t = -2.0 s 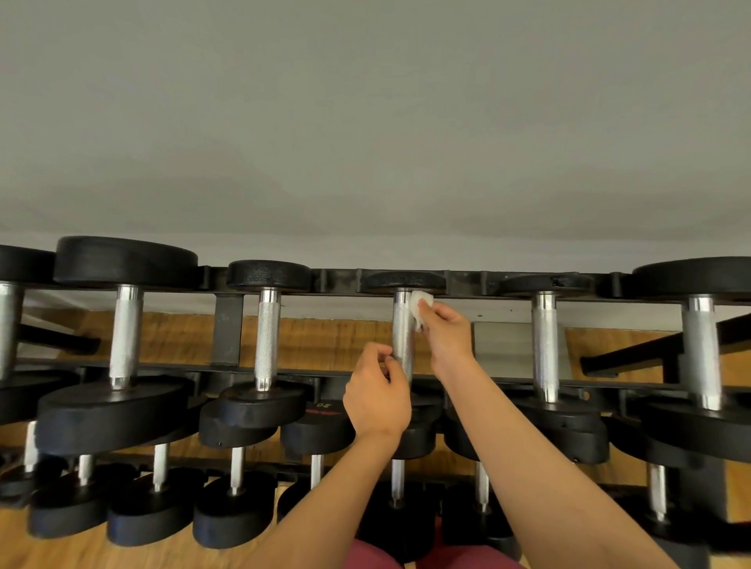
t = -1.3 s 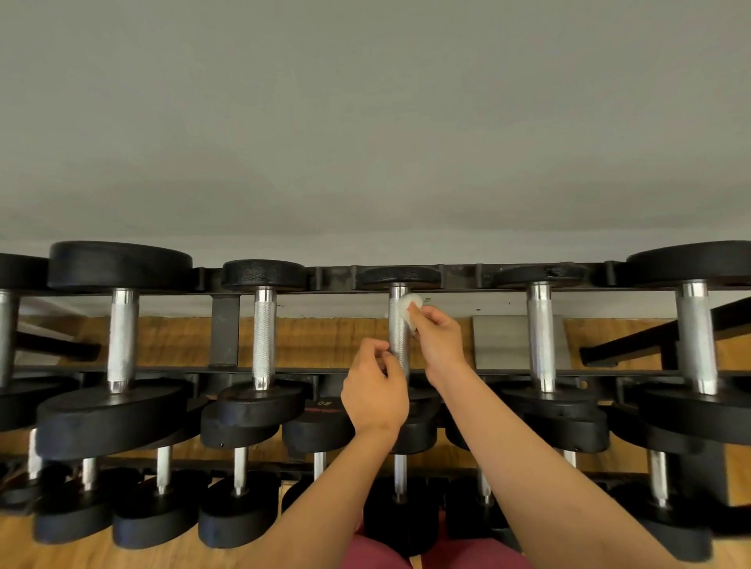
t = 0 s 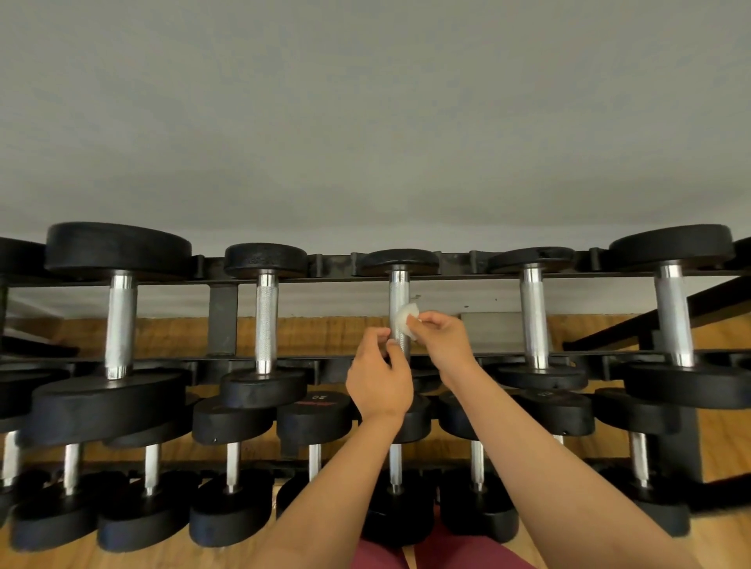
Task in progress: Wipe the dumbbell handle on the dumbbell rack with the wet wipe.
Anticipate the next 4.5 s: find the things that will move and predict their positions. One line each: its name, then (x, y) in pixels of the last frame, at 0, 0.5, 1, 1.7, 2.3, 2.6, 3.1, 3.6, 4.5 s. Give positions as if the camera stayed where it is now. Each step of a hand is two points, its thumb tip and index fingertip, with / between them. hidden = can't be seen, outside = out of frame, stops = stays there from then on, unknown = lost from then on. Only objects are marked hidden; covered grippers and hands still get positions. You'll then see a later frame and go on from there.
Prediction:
white wet wipe: (406, 318) (406, 333) (403, 352) (412, 346) (406, 281) (409, 282) (406, 352) (400, 357) (364, 341)
left hand: (390, 339)/(393, 333) (389, 338)/(393, 335) (380, 346)/(390, 340) (377, 346)/(388, 342) (375, 348)/(390, 345) (374, 348)/(389, 346) (378, 346)/(392, 347) (391, 351)/(393, 327) (345, 347)/(343, 345)
right hand: (409, 319)/(404, 322) (405, 336)/(406, 335) (400, 357)/(398, 347) (410, 345)/(412, 345) (406, 282)/(407, 276) (410, 284)/(409, 277) (403, 358)/(404, 353) (400, 355)/(385, 342) (410, 345)/(410, 330)

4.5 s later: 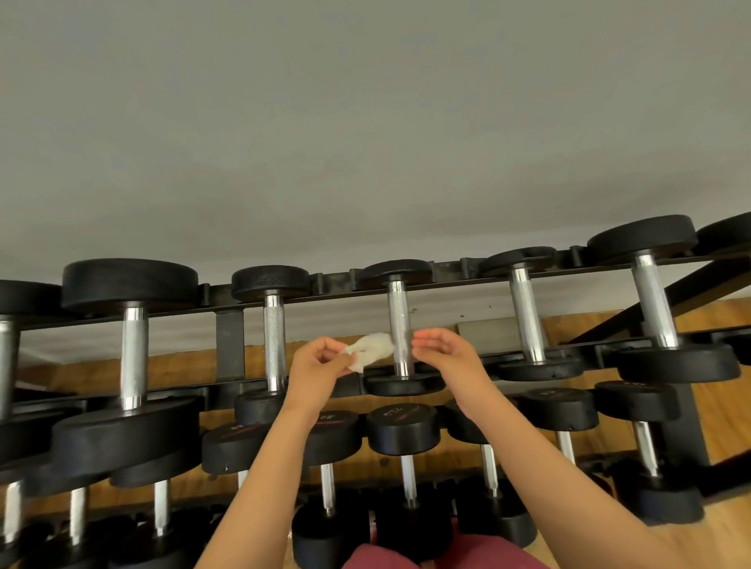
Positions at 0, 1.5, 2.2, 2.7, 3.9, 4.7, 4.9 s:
white wet wipe: (370, 350) (392, 362) (399, 358) (405, 364) (406, 360) (407, 349) (406, 348)
left hand: (352, 357)/(350, 355) (406, 367)/(397, 360) (410, 367)/(397, 358) (402, 362)/(401, 359) (410, 357)/(401, 346) (409, 340)/(396, 329) (404, 340)/(394, 330)
right hand: (413, 349)/(412, 335) (432, 339)/(417, 346) stops

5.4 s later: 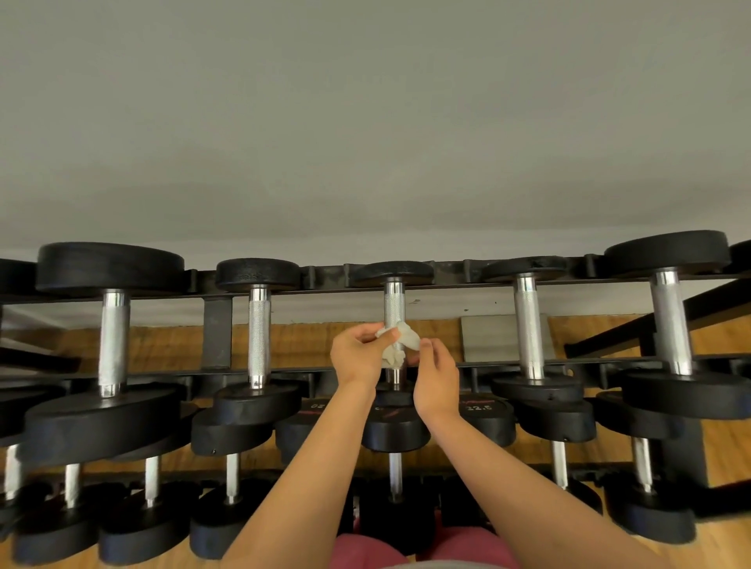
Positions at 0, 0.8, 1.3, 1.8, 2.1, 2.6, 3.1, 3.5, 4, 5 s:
white wet wipe: (399, 343) (402, 323) (399, 304) (403, 294) (401, 296) (396, 311) (393, 354) (396, 374) (459, 413) (584, 386)
left hand: (395, 331)/(388, 324) (392, 314)/(387, 307) (385, 298)/(382, 292) (398, 284)/(386, 284) (391, 289)/(385, 287) (392, 300)/(385, 294) (395, 343)/(387, 339) (395, 369)/(387, 368) (446, 390)/(458, 388) (506, 383)/(521, 373)
right hand: (426, 340)/(409, 351) (423, 339)/(409, 353) (423, 341)/(409, 356) (423, 341)/(409, 355) (422, 342)/(409, 353) (424, 342)/(410, 353) (431, 341)/(416, 349) (435, 378)/(427, 376) (449, 411)/(454, 390) (589, 397)/(583, 386)

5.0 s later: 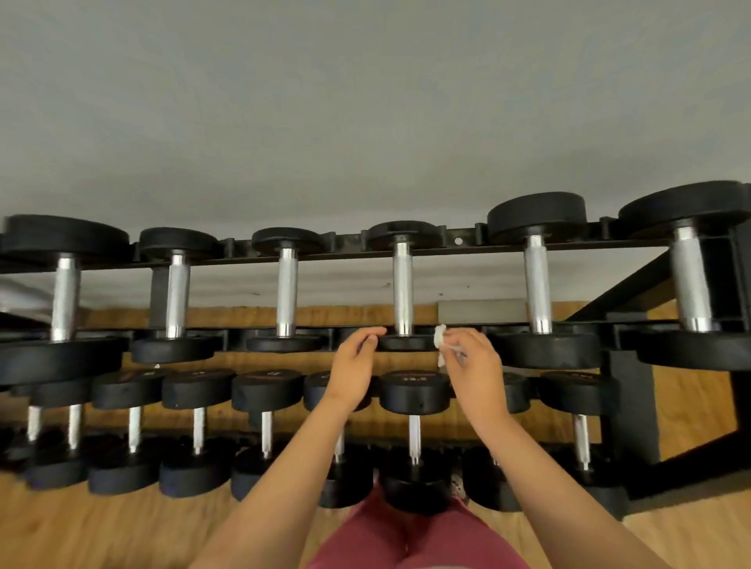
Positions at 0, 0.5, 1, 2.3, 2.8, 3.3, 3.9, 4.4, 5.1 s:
white wet wipe: (441, 340) (427, 262) (365, 237) (423, 224) (431, 245) (415, 253) (409, 249) (414, 249) (414, 253)
left hand: (371, 335)/(388, 328) (391, 295)/(392, 291) (394, 291)/(391, 301) stops
right hand: (444, 350)/(440, 340) (436, 268)/(429, 260) (375, 250)/(366, 244) (423, 228)/(421, 219) (440, 251)/(430, 245) (418, 256)/(414, 248) (402, 248)/(406, 247) (405, 248)/(406, 250) (406, 251)/(405, 256)

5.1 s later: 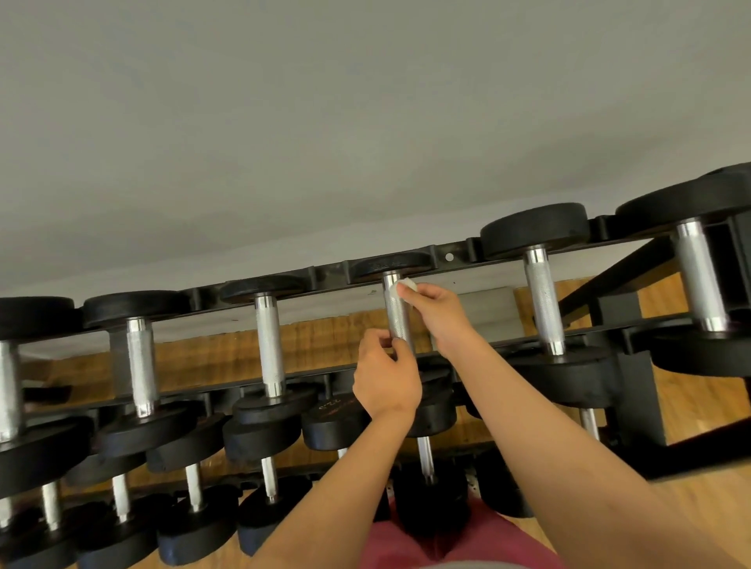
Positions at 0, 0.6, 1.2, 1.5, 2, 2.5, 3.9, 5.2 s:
white wet wipe: (407, 285) (404, 298) (408, 304) (408, 311) (404, 324) (412, 319) (416, 352) (399, 284)
left hand: (395, 336)/(395, 338) (396, 343)/(397, 339) (396, 344)/(399, 339) (405, 337)/(400, 339) (404, 337)/(400, 339) (389, 355)/(400, 353) (384, 357)/(396, 356) (377, 359)/(394, 363)
right hand: (399, 285)/(398, 289) (396, 299)/(397, 304) (397, 303)/(400, 310) (403, 309)/(404, 315) (400, 323)/(403, 326) (400, 324)/(412, 328) (409, 355)/(414, 364) (390, 280)/(401, 279)

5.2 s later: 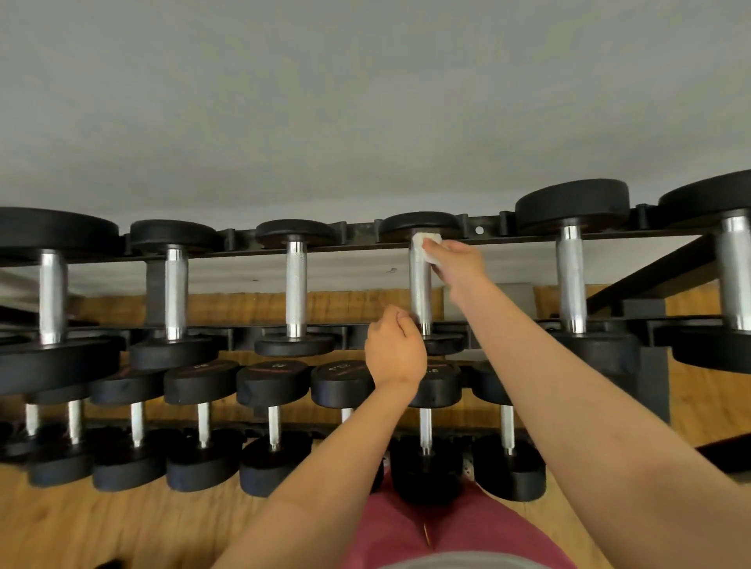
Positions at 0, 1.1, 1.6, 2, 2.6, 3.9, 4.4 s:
white wet wipe: (426, 245) (419, 323) (398, 323) (397, 321) (413, 325) (419, 327) (420, 325)
left hand: (396, 313)/(412, 320) (414, 318)/(418, 306) (397, 322)/(399, 318) (384, 323)/(379, 317) (408, 316)/(417, 316) (421, 328)/(412, 317) (426, 325)/(414, 315)
right hand: (418, 240)/(429, 242) (413, 314)/(409, 303) (397, 322)/(398, 308) (411, 317)/(408, 301) (449, 296)/(433, 302) (455, 300)/(439, 304) (457, 300)/(440, 303)

